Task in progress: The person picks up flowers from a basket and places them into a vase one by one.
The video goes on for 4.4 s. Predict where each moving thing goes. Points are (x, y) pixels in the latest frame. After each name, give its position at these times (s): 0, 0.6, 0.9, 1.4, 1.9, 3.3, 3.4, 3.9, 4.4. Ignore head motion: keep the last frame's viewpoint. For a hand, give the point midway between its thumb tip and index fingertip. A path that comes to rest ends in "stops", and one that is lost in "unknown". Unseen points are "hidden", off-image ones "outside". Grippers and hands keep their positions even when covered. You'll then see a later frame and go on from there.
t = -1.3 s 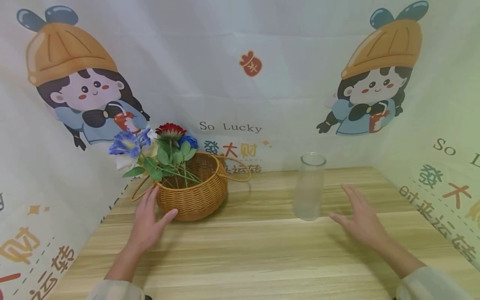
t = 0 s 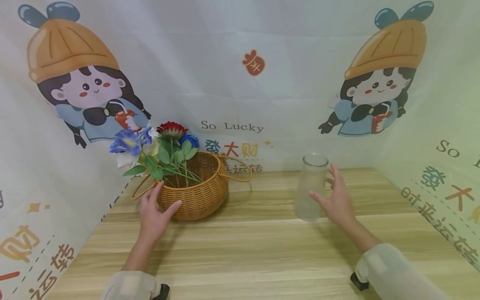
wicker basket: (193, 192) (192, 191) (193, 191) (193, 191) (196, 193) (212, 199) (213, 199) (220, 201) (227, 203)
left hand: (171, 189) (173, 188) (174, 189) (174, 190) (176, 192) (190, 198) (191, 198) (198, 201) (204, 202)

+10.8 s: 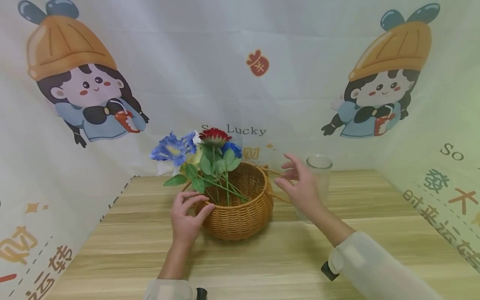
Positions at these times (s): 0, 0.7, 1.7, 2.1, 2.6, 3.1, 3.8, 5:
white rose with leafy stem: (191, 176) (191, 176) (191, 176) (191, 176) (191, 176) (191, 181) (195, 170) (202, 143)
right hand: (271, 165) (241, 163) (215, 172) (214, 180) (216, 185) (218, 191) (217, 183) (223, 165)

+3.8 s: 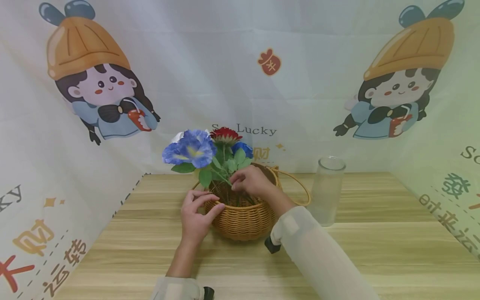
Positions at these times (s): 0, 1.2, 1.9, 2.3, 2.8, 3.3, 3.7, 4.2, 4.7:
white rose with leafy stem: (205, 169) (213, 142) (228, 123) (243, 111) (268, 89) (292, 96) (315, 96) (338, 90) (363, 70)
right hand: (226, 182) (233, 164) (242, 155) (250, 148) (263, 134) (281, 135) (298, 137) (315, 132) (330, 114)

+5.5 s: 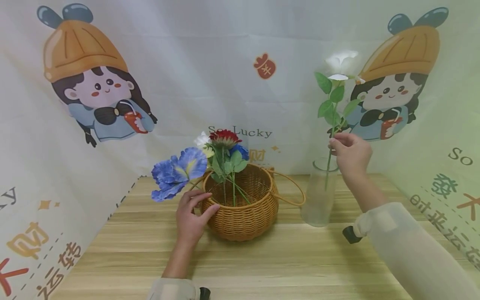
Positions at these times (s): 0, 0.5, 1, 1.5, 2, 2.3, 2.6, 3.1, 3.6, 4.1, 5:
white rose with leafy stem: (335, 107) (323, 120) (320, 128) (315, 146) stops
right hand: (319, 138) (314, 150) (312, 156) (312, 158) (315, 158) (314, 158) (303, 162) (282, 168) (259, 173) (238, 174) (214, 183)

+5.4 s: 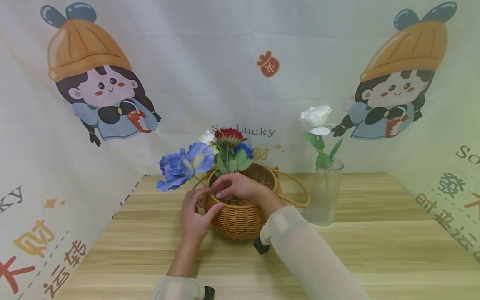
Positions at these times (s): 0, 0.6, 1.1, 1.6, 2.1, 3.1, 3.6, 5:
blue iris flower: (187, 167) (183, 166) (190, 159) (198, 144) (204, 134) (238, 104) (271, 92) (352, 75)
right hand: (212, 190) (212, 192) (213, 189) (213, 179) (216, 172) (235, 151) (260, 142) (321, 127)

